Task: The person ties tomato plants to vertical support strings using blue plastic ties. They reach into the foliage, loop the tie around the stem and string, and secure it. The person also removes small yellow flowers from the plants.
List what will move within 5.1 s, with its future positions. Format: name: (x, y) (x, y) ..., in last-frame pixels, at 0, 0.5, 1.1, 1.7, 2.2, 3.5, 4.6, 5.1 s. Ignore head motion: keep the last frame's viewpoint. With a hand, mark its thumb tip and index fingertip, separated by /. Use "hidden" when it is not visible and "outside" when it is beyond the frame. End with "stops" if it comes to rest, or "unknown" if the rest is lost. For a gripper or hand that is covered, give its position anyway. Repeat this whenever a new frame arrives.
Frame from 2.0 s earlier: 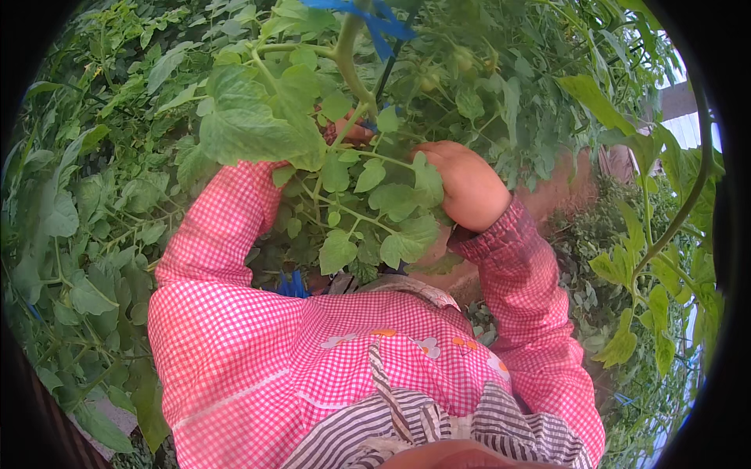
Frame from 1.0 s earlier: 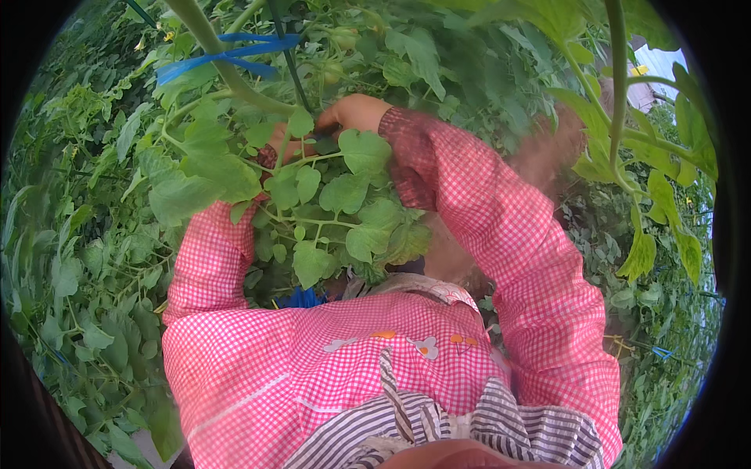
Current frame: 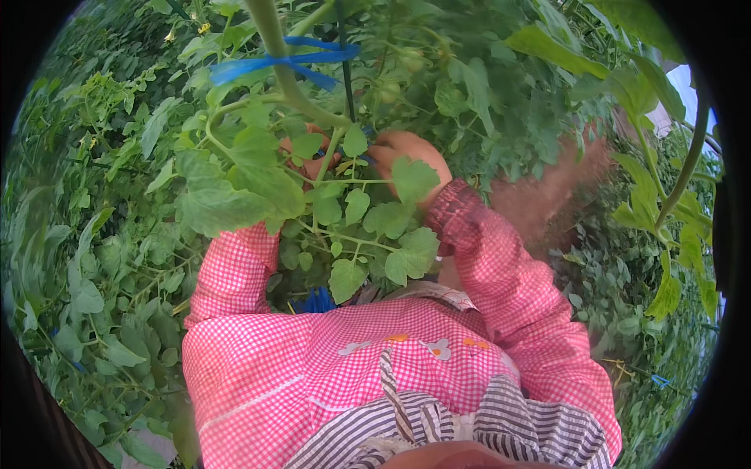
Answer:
blue plastic tie: (365, 143) (388, 131) hidden hidden hidden (352, 149) hidden hidden
left hand: (333, 154)/(336, 137) (347, 157)/(355, 146) (368, 166)/(369, 145) (369, 163)/(373, 148) (353, 153)/(352, 131) (356, 155)/(350, 144) (362, 162)/(367, 142) (367, 167)/(376, 149)
right hand: (375, 159)/(374, 149) (382, 148)/(387, 135) (376, 166)/(370, 151) (365, 144)/(375, 132) (370, 157)/(369, 143) (376, 153)/(377, 140) (385, 149)/(391, 137) (376, 173)/(365, 150)

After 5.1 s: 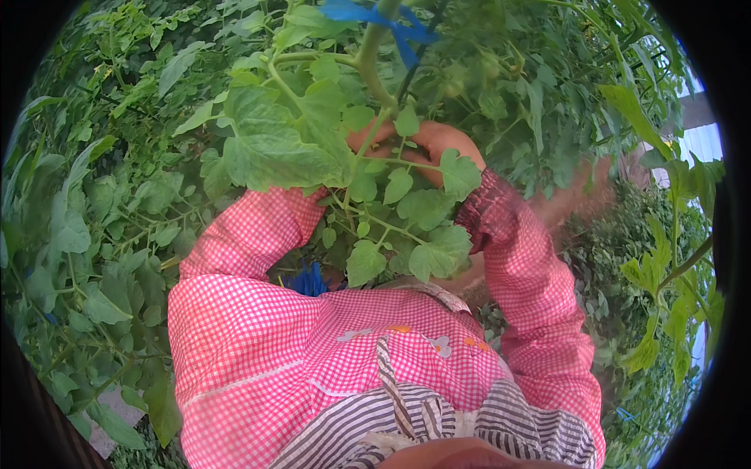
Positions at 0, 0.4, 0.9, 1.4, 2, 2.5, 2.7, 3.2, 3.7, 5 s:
blue plastic tie: hidden hidden hidden (383, 136) (390, 129) (396, 123) hidden hidden hidden (386, 116)
left hand: (394, 152)/(405, 136) (395, 148)/(399, 135) (379, 130)/(387, 114) (389, 150)/(390, 111) (396, 132)/(386, 106) (380, 127)/(375, 105) (374, 124)/(374, 100) (342, 117)/(343, 84) (316, 272)/(299, 262) (403, 302)/(389, 289)
right hand: (405, 159)/(398, 134) (412, 140)/(414, 129) (410, 140)/(406, 124) (402, 124)/(410, 110) (406, 131)/(418, 110) (419, 131)/(427, 113) (423, 134)/(431, 115) (471, 128)/(465, 115) (507, 142)/(504, 127) (512, 26)/(508, 16)

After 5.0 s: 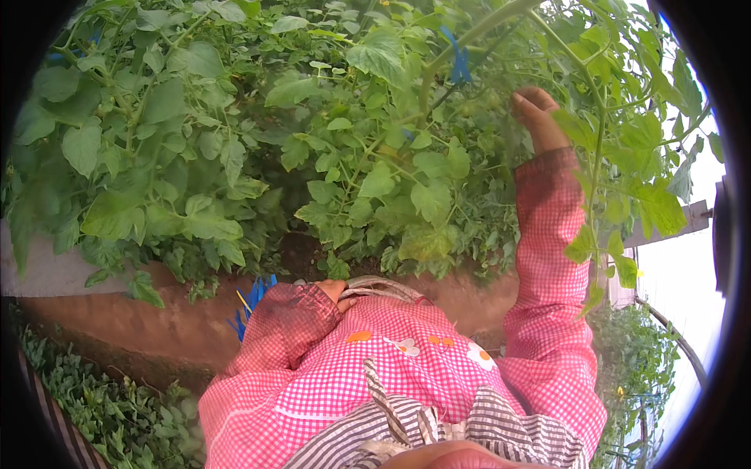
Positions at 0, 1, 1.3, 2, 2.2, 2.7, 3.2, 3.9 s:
left hand: (355, 302)/(344, 290) (338, 291)/(327, 283) (338, 287)/(328, 276) (360, 283)/(357, 277) (368, 295)/(369, 283) (354, 303)/(347, 289) (327, 328)/(318, 324) (302, 322)/(293, 316)
right hand: (514, 97)/(514, 92) (509, 91)/(517, 83) (515, 92)/(519, 85) (434, 263)/(425, 248) (424, 277)/(418, 261) (371, 298)/(365, 290) (378, 289)/(371, 271) (364, 295)/(350, 290)

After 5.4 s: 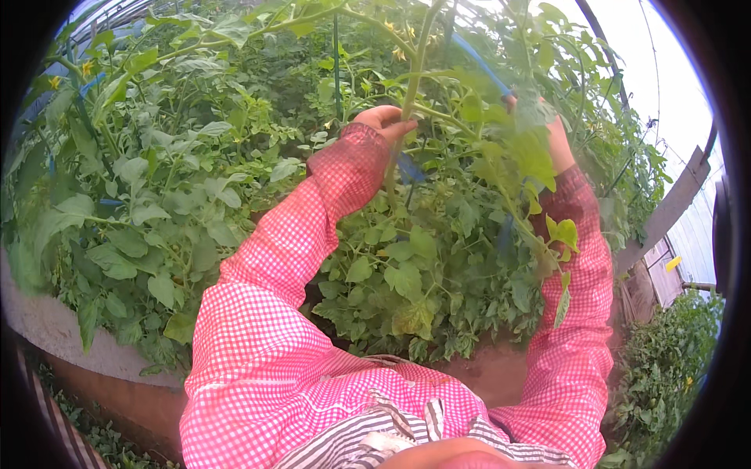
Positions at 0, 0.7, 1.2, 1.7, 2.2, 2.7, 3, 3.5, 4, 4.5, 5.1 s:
blue plastic tie: (499, 88) (494, 213) (516, 92) (516, 172) (510, 68) (377, 5) (530, 71) (516, 76) (545, 51) (523, 87) (489, 74)
tomato plant stem: (410, 103) (404, 97) (431, 116) (425, 116) (465, 133) (488, 134) (487, 131) (473, 128) (485, 134) (476, 135) (447, 123)
left hand: (417, 127)/(412, 121) (414, 115)/(405, 113) (430, 143)/(425, 127) (421, 157)/(418, 134) (445, 164)/(451, 143) (469, 152)/(477, 133) (462, 149)/(470, 126) (469, 54)/(455, 29) outside outside outside/(439, 3)
right hand: (520, 109)/(510, 94) (503, 104)/(491, 87) (512, 92)/(501, 102) (530, 57)/(512, 49) (501, 12)/(487, 5) (497, 4)/outside (502, 2)/outside (498, 4)/outside outside outside (462, 2)/(456, 10)

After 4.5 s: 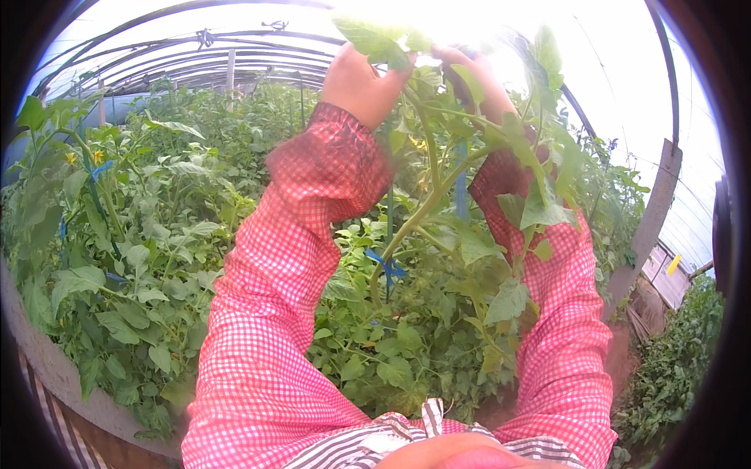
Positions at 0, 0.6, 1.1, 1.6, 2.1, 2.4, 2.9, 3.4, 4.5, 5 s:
blue plastic tie: (462, 164) (439, 156) (426, 195) (415, 201) (417, 193) (414, 193) (436, 192) (428, 181) (450, 150) (426, 169)
tomato plant stem: (414, 223) (402, 213) (392, 201) (384, 191) (385, 188) (384, 186) (397, 204) stops
left hand: (409, 66)/(386, 53) (378, 84)/(387, 98) (329, 88)/(334, 92) (356, 122)/(341, 115) (383, 129)/(391, 139) (375, 130)/(383, 130) (371, 138)/(379, 140) (368, 151)/(359, 155) (430, 177)/(427, 144) (426, 195)/(413, 192)
right hand: (438, 55)/(434, 57) (406, 93)/(404, 101) (428, 156)/(425, 155) (389, 159)/(402, 170) (393, 154)/(397, 162) (387, 156)/(393, 163) (418, 129)/(412, 138) (405, 117)/(399, 115) (481, 132)/(446, 123) (418, 197)/(424, 149)

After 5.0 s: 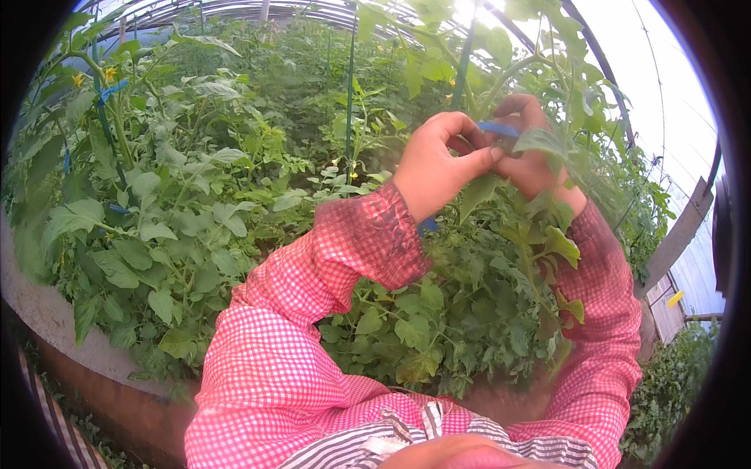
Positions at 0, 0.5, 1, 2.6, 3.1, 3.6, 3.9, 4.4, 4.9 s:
blue plastic tie: (498, 129) (506, 164) (497, 153) (478, 84) (481, 85) (475, 96) (472, 96) (476, 99) (483, 94)
left hand: (494, 157)/(479, 151) (422, 117)/(418, 111) (455, 114)/(459, 126) (420, 97)/(403, 100) (429, 65)/(427, 79) (427, 57)/(429, 63) (416, 58)/(415, 65) (419, 48)/(442, 69) (443, 47)/(453, 68)
right hand: (482, 157)/(498, 108) (535, 118)/(529, 122) (500, 102)/(503, 93) (499, 76)/(485, 63) (501, 84)/(488, 73) (504, 84)/(495, 77) (512, 78)/(501, 78) (510, 82)/(501, 82) (490, 87)/(478, 80)

